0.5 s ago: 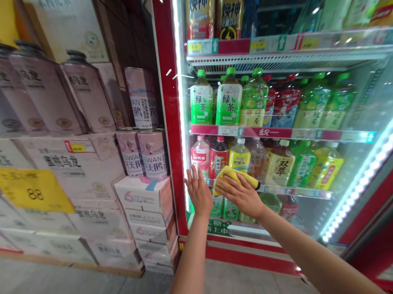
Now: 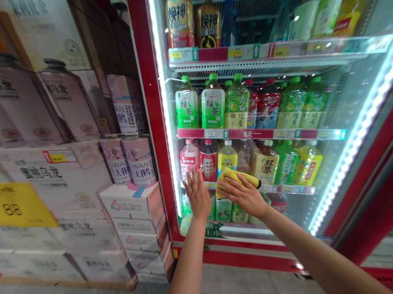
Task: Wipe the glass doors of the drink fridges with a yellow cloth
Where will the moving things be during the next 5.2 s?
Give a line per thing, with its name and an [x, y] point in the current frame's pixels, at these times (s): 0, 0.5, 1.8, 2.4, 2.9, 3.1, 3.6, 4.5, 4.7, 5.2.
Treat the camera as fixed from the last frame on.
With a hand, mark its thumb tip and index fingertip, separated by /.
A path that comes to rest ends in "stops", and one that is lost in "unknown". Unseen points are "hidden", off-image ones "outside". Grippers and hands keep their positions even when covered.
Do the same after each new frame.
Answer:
yellow cleaning cloth: [236, 181] [255, 176] [272, 172] [299, 185] [310, 183] [334, 179] [347, 187] [347, 204] [347, 208] [336, 213]
left hand: [202, 185]/[198, 170] [214, 184]/[213, 169] [240, 183]/[247, 168] [258, 185]/[261, 170] [272, 189]/[282, 175] [274, 193]/[287, 179] [286, 196]/[300, 182] [294, 202]/[306, 187] [291, 204]/[305, 191] [273, 214]/[285, 201]
right hand: [229, 194]/[216, 189] [246, 189]/[234, 183] [264, 181]/[255, 171] [288, 189]/[284, 175] [303, 191]/[297, 176] [321, 187]/[321, 173] [334, 192]/[340, 176] [335, 209]/[351, 198] [332, 209]/[350, 199] [321, 213]/[335, 204]

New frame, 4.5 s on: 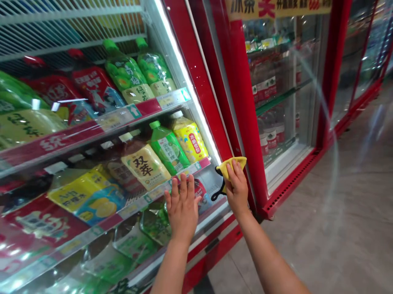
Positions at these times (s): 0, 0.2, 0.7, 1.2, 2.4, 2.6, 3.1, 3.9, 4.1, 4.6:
yellow cleaning cloth: [232, 169] [235, 171] [231, 181] [220, 185] [158, 221] [174, 219] [157, 238] [63, 264] [82, 290] outside
left hand: [198, 195]/[190, 177] [195, 201]/[191, 182] [181, 227]/[176, 209] [173, 240]/[166, 220] [126, 275]/[98, 269] [124, 278]/[92, 275] outside outside outside outside
right hand: [229, 178]/[228, 163] [230, 178]/[231, 163] [226, 188]/[224, 175] [215, 192]/[212, 177] [158, 236]/[138, 232] [173, 231]/[152, 233] [157, 252]/[134, 263] [63, 281]/[33, 279] outside outside

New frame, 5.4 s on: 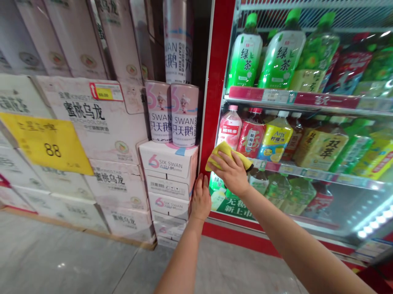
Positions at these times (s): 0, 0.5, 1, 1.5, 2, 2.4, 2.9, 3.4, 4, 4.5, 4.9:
yellow cleaning cloth: [227, 158] [219, 157] [217, 171] [234, 184] [262, 191] [269, 190] [282, 193] [302, 196] [338, 197] [345, 197] [358, 211]
left hand: [205, 190]/[205, 176] [201, 199]/[204, 184] [200, 205]/[205, 189] [204, 193]/[206, 178] [223, 184]/[229, 169] [236, 179]/[243, 165] [254, 181]/[268, 169] [278, 189]/[296, 179] [288, 200]/[310, 189] [301, 206]/[319, 196] [310, 210]/[333, 200]
right hand: [217, 171]/[209, 166] [207, 171]/[201, 167] [208, 183]/[202, 179] [222, 195]/[214, 189] [250, 201]/[241, 194] [256, 196]/[250, 190] [272, 201]/[262, 194] [294, 203]/[284, 191] [329, 203]/[319, 189] [332, 203]/[329, 187] [349, 216]/[363, 199]

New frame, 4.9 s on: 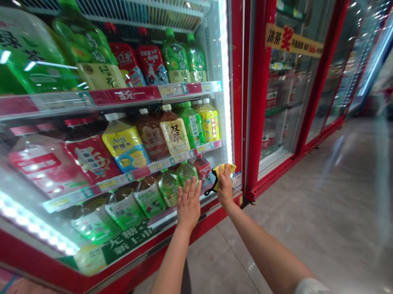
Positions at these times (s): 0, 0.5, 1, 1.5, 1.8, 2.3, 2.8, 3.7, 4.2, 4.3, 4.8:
yellow cleaning cloth: [222, 174] [230, 167] [235, 165] [236, 180] [238, 177] [222, 184] [220, 187] [194, 200] [177, 206] [171, 217] [159, 227]
left hand: [196, 198]/[201, 181] [202, 196]/[208, 181] [205, 198]/[212, 182] [203, 200]/[211, 185] [199, 204]/[208, 188] [192, 210]/[201, 194] [185, 215]/[194, 199] [157, 234]/[165, 215] [144, 245]/[153, 225] [143, 250]/[152, 228] [126, 266]/[137, 241]
right hand: [222, 180]/[220, 165] [229, 169]/[231, 157] [233, 167]/[234, 157] [234, 177]/[239, 167] [235, 176]/[240, 164] [221, 189]/[223, 176] [218, 195]/[215, 181] [189, 209]/[187, 199] [176, 218]/[168, 212] [172, 228]/[162, 225] [159, 238]/[146, 238]

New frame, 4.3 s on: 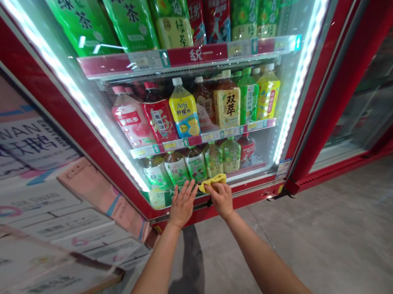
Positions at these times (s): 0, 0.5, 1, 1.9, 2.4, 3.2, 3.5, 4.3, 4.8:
yellow cleaning cloth: [212, 182] [202, 187] [197, 189] [171, 191] [161, 197] [176, 205] [171, 208] [228, 194] [245, 187]
left hand: [189, 200]/[198, 186] [177, 208]/[185, 193] [161, 214]/[169, 197] [150, 227]/[151, 208] [147, 230]/[142, 213] [144, 238]/[134, 223] [150, 235]/[138, 221] [174, 228]/[177, 207] [193, 209]/[207, 196]
right hand: [213, 191]/[205, 186] [202, 195]/[193, 192] [193, 198]/[182, 194] [166, 202]/[155, 198] [154, 212]/[145, 209] [173, 220]/[159, 219] [168, 224]/[158, 223] [226, 202]/[218, 206] [242, 195]/[233, 195]

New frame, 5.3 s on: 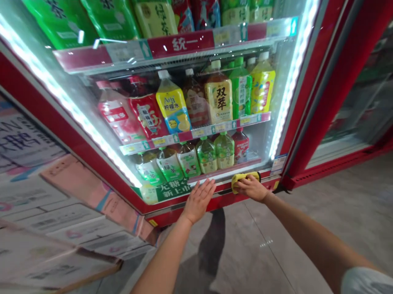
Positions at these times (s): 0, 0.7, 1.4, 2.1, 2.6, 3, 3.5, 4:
yellow cleaning cloth: [244, 180] [247, 175] [270, 170] [268, 174] [264, 172] [257, 160] [223, 166] [205, 171]
left hand: [202, 199]/[216, 186] [214, 199]/[227, 188] [213, 198]/[225, 186] [218, 197]/[229, 186] [212, 197]/[224, 187] [203, 195]/[214, 183] [185, 196]/[192, 181] [150, 203]/[154, 185]
right hand: [237, 190]/[234, 190] [242, 182]/[239, 183] [266, 175]/[259, 174] [270, 175]/[271, 169] [265, 171]/[265, 168] [261, 159]/[266, 152] [224, 175]/[214, 171] [199, 184]/[188, 182]

